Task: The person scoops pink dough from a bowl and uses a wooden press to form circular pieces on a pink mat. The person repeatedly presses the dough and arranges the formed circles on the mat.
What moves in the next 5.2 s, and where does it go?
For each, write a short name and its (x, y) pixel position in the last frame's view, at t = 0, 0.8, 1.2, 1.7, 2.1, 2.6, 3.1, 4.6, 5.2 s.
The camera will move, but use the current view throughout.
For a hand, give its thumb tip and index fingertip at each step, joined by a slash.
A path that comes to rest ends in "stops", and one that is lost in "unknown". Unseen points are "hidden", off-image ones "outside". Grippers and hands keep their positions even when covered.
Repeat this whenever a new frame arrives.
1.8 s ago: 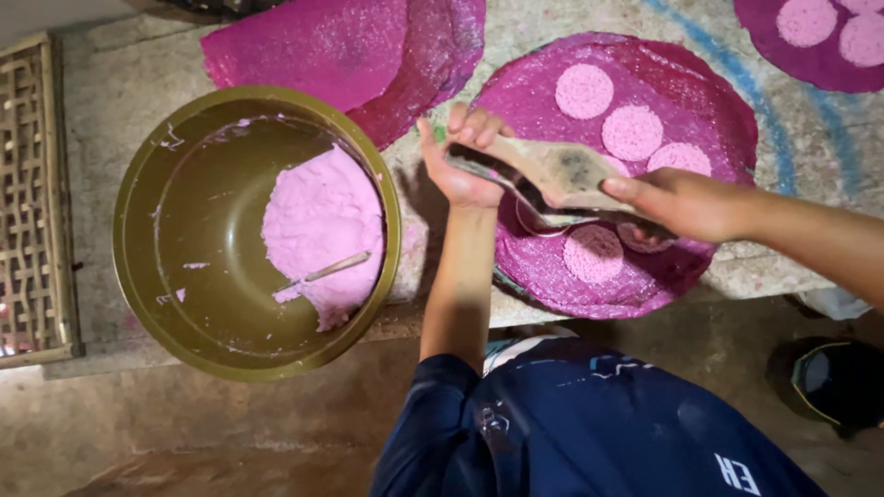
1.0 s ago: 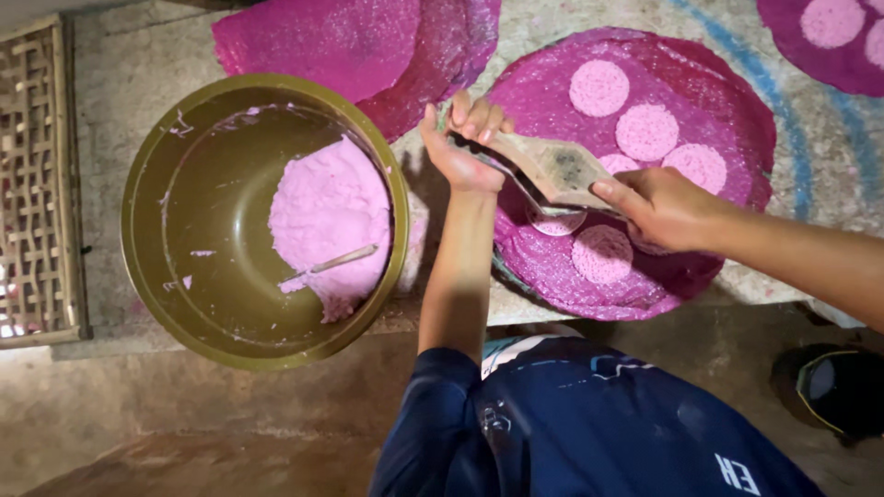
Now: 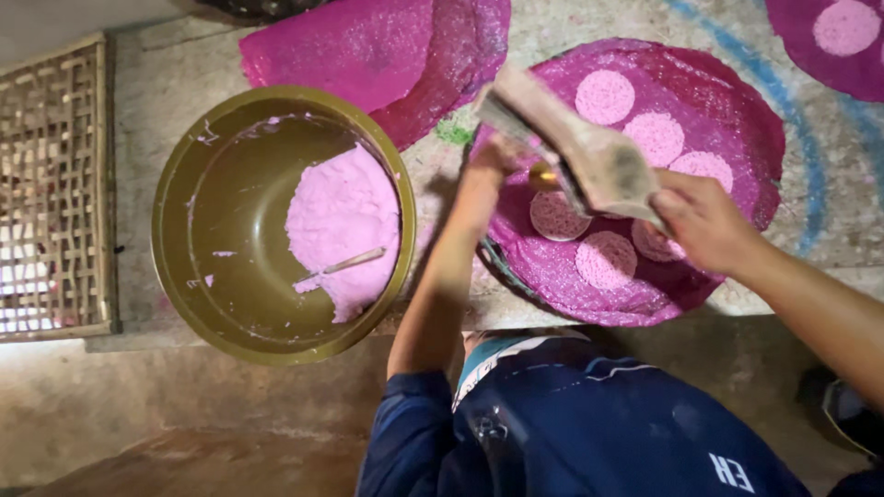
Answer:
wooden dough press with brass nozzle: (587, 163) (874, 217) (869, 211) (566, 444) (453, 489) (265, 386) (246, 369) (296, 339) (274, 381)
thin white ring mold: (561, 213) (575, 160) (599, 169) (615, 159) stops
narrow dough spatula: (344, 265) (344, 265) (344, 265) (344, 265) (344, 265) hidden hidden (411, 262) (395, 268)
left hand: (498, 136)/(522, 133) (584, 195)/(566, 111) (619, 194)/(595, 116) (552, 463)/(571, 419) (408, 418)/(417, 395) (303, 411)/(297, 376) (272, 356)/(216, 350) (330, 352)/(301, 319) (304, 376)/(244, 349)
right hand: (656, 194)/(636, 201) outside/(814, 284) (850, 313)/(788, 293) (678, 463)/(631, 372) outside/(537, 487) (307, 277)/(288, 255) (367, 261)/(355, 250) (352, 358)/(330, 344) (309, 398)/(299, 383)

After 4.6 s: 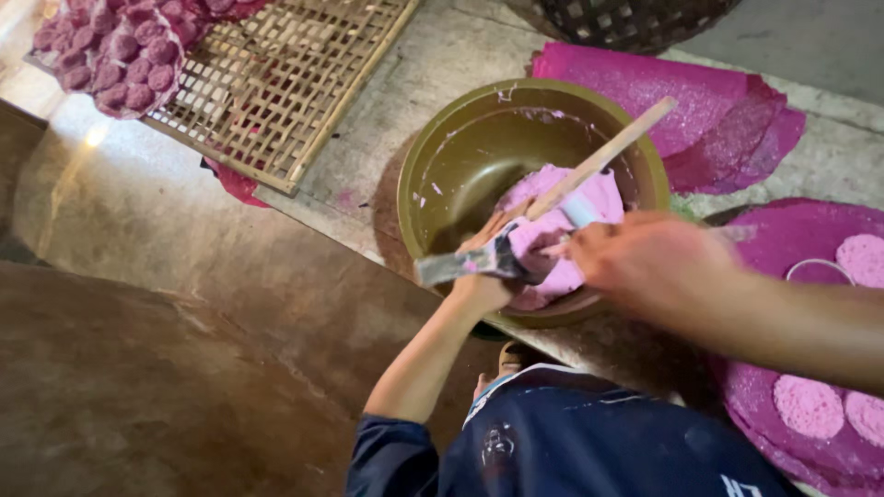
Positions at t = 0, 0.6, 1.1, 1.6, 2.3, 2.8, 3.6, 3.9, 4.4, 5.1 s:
wooden dough press with brass nozzle: (518, 237) (505, 249) (500, 231) (465, 218) (427, 179) (707, 281) outside outside outside (856, 291)
narrow dough spatula: (649, 242) (621, 241) (599, 241) (503, 208) (501, 267) (508, 252) stops
round tray with pink mat: (822, 345) (822, 345) (822, 345) (822, 345) (822, 345) (822, 345) (822, 345) (851, 327) (831, 320) (817, 297)
left hand: (534, 265)/(535, 226) (523, 262)/(514, 209) (523, 261)/(524, 224) (487, 228)/(471, 197) (450, 199)/(396, 163) (670, 345)/(691, 305) (882, 415)/(872, 390) (779, 225)/(763, 185) (703, 316)/(679, 284) (788, 183)/(810, 170)
right hand: (617, 261)/(597, 242) (558, 268)/(552, 255) (571, 256)/(558, 243) (568, 258)/(540, 214) (549, 290)/(528, 267) (873, 240)/(827, 159) outside outside outside outside/(869, 387)

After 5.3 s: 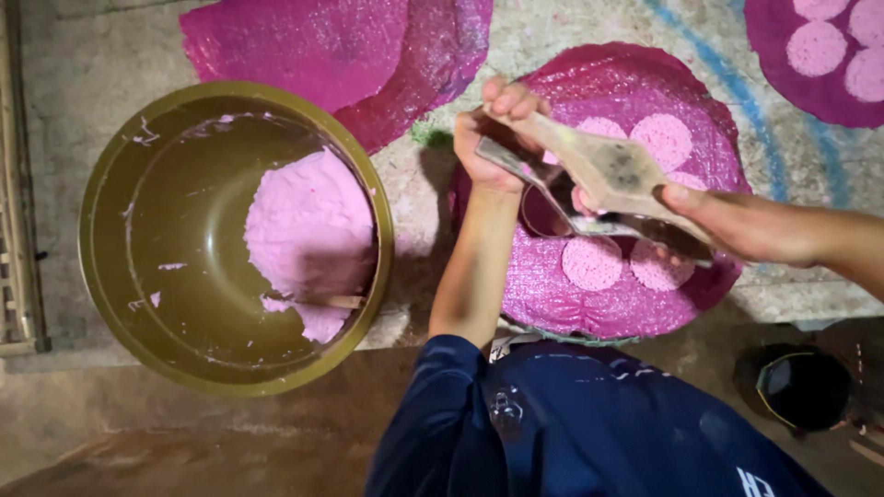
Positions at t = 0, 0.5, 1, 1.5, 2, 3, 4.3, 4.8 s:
wooden dough press with brass nozzle: (605, 179) (583, 176) (563, 159) (575, 151) (586, 164) (731, 174) (515, 208) (525, 195)
thin white ring mold: (547, 211) (547, 211) (547, 211) (547, 211) (547, 211) (502, 204) (505, 240) (505, 240)
left hand: (476, 111)/(488, 98) (458, 116)/(482, 108) (454, 77)/(469, 81) (469, 76)/(482, 76) (491, 102)/(500, 95) (511, 229)/(469, 167) (386, 163)/(409, 172) (411, 151)/(429, 164)
right hand: (663, 195)/(667, 253) (631, 197)/(650, 247) (614, 189)/(622, 224) (626, 174)/(636, 206) (660, 223)/(621, 202) (774, 261)/(705, 236) (563, 214)/(576, 217) (571, 200)/(593, 204)

